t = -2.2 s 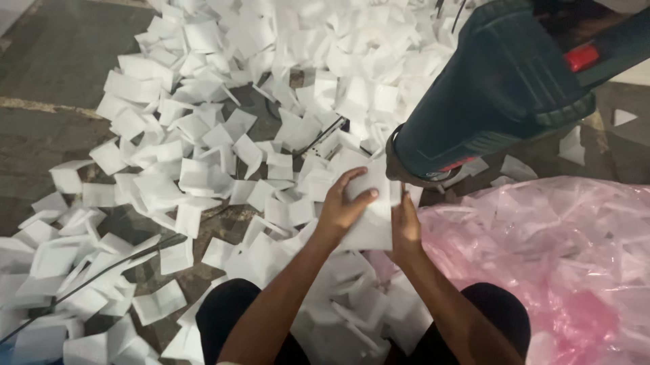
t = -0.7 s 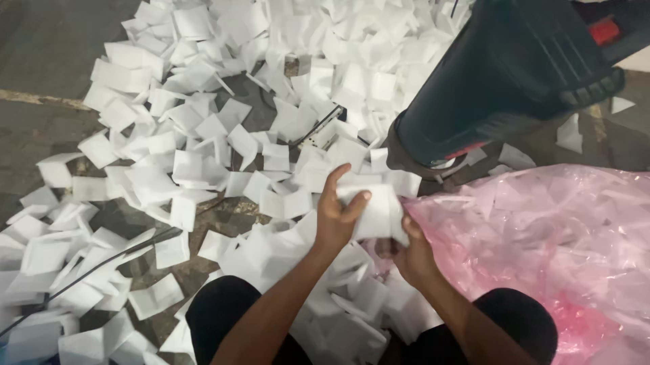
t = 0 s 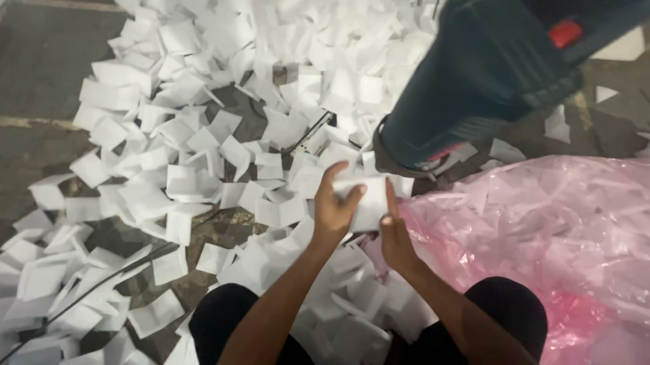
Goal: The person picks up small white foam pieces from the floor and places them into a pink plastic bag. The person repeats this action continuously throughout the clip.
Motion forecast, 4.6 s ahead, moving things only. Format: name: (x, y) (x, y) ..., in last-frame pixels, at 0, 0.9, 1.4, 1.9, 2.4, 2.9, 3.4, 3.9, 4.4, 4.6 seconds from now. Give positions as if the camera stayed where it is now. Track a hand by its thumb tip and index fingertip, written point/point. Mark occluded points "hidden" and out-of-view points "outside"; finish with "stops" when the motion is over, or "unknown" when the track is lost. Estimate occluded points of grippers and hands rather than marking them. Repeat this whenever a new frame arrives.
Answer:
pink plastic bag: (543, 248) (543, 248) (569, 230) (554, 237) (546, 242) stops
folded white foam piece: hidden hidden hidden hidden hidden (388, 289) (363, 227) (345, 233) (348, 224) (349, 199)
white foam triangle: hidden hidden hidden hidden hidden hidden (421, 226) (372, 225) (382, 204) (379, 182)
left hand: (364, 186)/(348, 163) (376, 336)/(373, 313) (369, 330)/(363, 310) (371, 335)/(365, 319) (365, 339)/(362, 329) (384, 320)/(394, 299) (342, 231)/(335, 194) (353, 252)/(329, 217) (352, 220)/(340, 192) (349, 185)/(338, 162)
right hand: (384, 216)/(389, 183) (441, 268)/(431, 266) (470, 177)/(489, 152) (430, 201)/(436, 191) (448, 256)/(458, 260) (432, 286)/(424, 273) (442, 237)/(435, 211) (377, 247)/(383, 213) (397, 220)/(376, 210) (395, 189)/(372, 183)

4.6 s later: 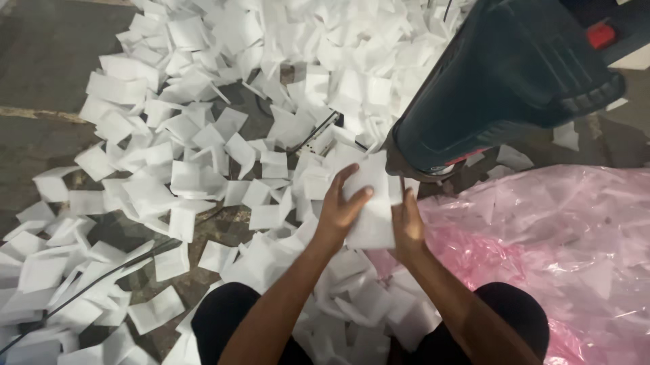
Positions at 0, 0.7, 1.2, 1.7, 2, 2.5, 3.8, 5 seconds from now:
folded white foam piece: (368, 203) (370, 231) (361, 235) (368, 187) (367, 168) (384, 221) hidden hidden
white foam triangle: (395, 188) (397, 229) (391, 237) (398, 196) (396, 181) (407, 226) hidden hidden
folded white foam piece: hidden hidden hidden hidden hidden hidden (377, 258) (370, 232)
left hand: (370, 190)/(357, 166) (379, 250)/(363, 206) (369, 239)/(344, 192) (371, 175)/(352, 149) (369, 154)/(349, 131) (391, 220)/(377, 190) (364, 282)/(389, 253) (366, 248)/(363, 215)
right hand: (411, 195)/(387, 188) (380, 261)/(402, 209) (384, 258)/(396, 215) (409, 187)/(387, 179) (411, 170)/(388, 168) (396, 240)/(403, 210) (475, 326)/(503, 323) (416, 235)/(417, 216)

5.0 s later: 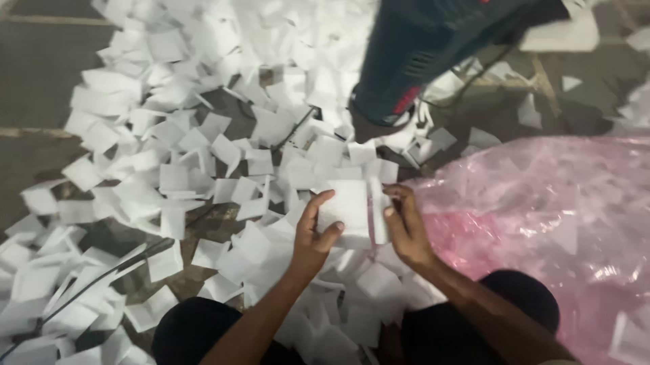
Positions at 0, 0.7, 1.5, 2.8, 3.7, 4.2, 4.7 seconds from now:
folded white foam piece: (343, 211) (335, 209) (342, 200) (333, 157) (363, 196) hidden hidden
white foam triangle: (378, 211) (367, 189) (362, 194) (366, 167) (384, 188) hidden hidden
left hand: (341, 226)/(336, 196) (341, 202)/(332, 178) (350, 217)/(338, 179) (334, 142)/(317, 126) (357, 209)/(344, 183) (342, 265)/(352, 239) (344, 265)/(354, 238)
right hand: (387, 211)/(387, 193) (383, 203)/(361, 195) (368, 217)/(369, 189) (374, 151)/(358, 166) (386, 206)/(388, 171) (635, 293)/(625, 284) (459, 300)/(476, 299)

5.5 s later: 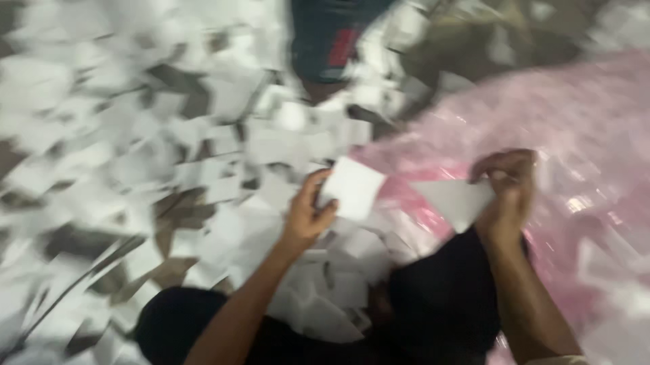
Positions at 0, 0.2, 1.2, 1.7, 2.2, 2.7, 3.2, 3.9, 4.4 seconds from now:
folded white foam piece: (350, 190) (342, 185) (314, 193) (312, 192) (306, 168) (315, 193) (306, 194) (293, 137) (312, 186)
white foam triangle: (457, 201) (399, 192) (342, 180) (339, 165) (336, 148) (339, 184) (336, 190) (331, 146) (336, 181)
left hand: (336, 202)/(329, 172) (327, 199)/(315, 168) (328, 210)/(302, 181) (315, 187)/(299, 161) (310, 155)/(293, 130) (322, 221)/(309, 182) (308, 195)/(281, 156) (290, 121)/(264, 100) (308, 177)/(293, 150)
right hand: (494, 179)/(501, 176) (414, 148)/(410, 139) (355, 200)/(349, 171) (354, 169)/(335, 154) (346, 145)/(331, 135) (325, 228)/(342, 168) (336, 212)/(342, 170) (338, 131)/(322, 144) (333, 206)/(342, 165)

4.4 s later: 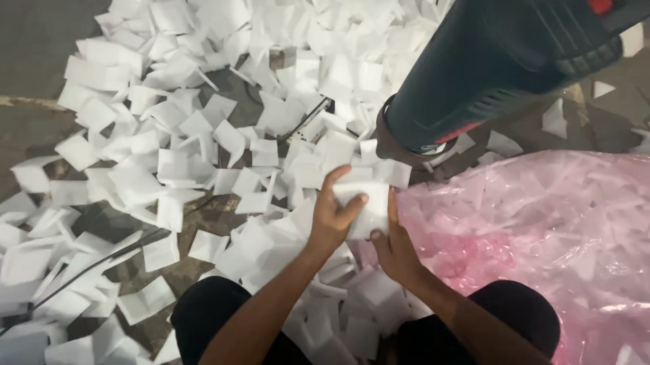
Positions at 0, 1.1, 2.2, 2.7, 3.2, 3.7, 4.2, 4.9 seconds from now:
folded white foam piece: hidden hidden (388, 279) (382, 226) (365, 226) (372, 235) (374, 237) (372, 231)
irregular white foam scrap: hidden hidden (533, 313) (453, 231) (509, 221) outside hidden hidden
left hand: (363, 199)/(351, 170) (380, 299)/(396, 270) (374, 274)/(385, 254) (372, 228)/(381, 213) (364, 231)/(364, 213) (369, 242)/(373, 223) (374, 242)/(377, 226) (371, 245)/(370, 210)
right hand: (376, 231)/(391, 193) (535, 339)/(523, 330) (544, 311)/(539, 309) (466, 216)/(456, 201) (523, 210)/(537, 186) (604, 364)/(603, 364) (461, 322)/(480, 320) (504, 238)/(483, 223)

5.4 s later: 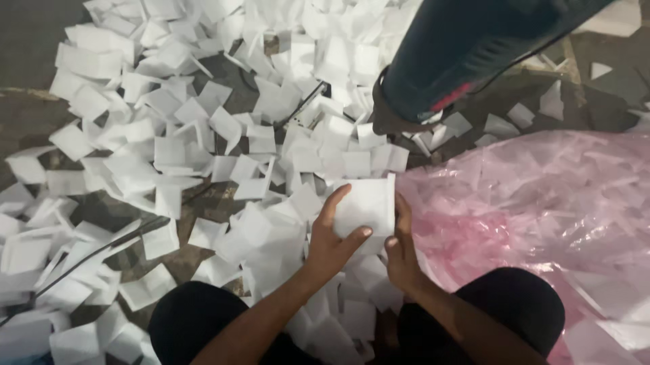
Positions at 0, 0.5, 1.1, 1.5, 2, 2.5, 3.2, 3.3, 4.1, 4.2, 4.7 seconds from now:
pink plastic bag: (538, 218) (538, 218) (538, 218) (538, 218) (538, 218) (538, 218) (538, 218) (538, 218) (538, 218) (538, 218) (552, 197)
folded white foam piece: (362, 210) (363, 213) (361, 187) (365, 209) (358, 212) (360, 153) (358, 206) (358, 210) hidden hidden hidden
white foam triangle: (391, 205) (390, 188) (387, 170) (391, 204) (389, 210) (392, 165) (382, 206) (382, 210) hidden hidden hidden
left hand: (372, 229)/(351, 185) (370, 212)/(354, 179) (370, 182)/(350, 142) (372, 232)/(359, 179) (368, 207)/(348, 165) (367, 139)/(345, 112) (350, 189)/(350, 167) (350, 192)/(350, 170) (358, 261)/(359, 240) (351, 277)/(355, 253) (431, 269)/(454, 234)
right hand: (394, 238)/(396, 193) (409, 208)/(379, 200) (388, 178)/(378, 165) (371, 244)/(390, 195) (388, 223)/(384, 191) (409, 156)/(378, 162) (376, 226)/(390, 185) (376, 229)/(392, 186) (621, 205)/(613, 203) (549, 254)/(554, 253) (518, 160)/(528, 141)

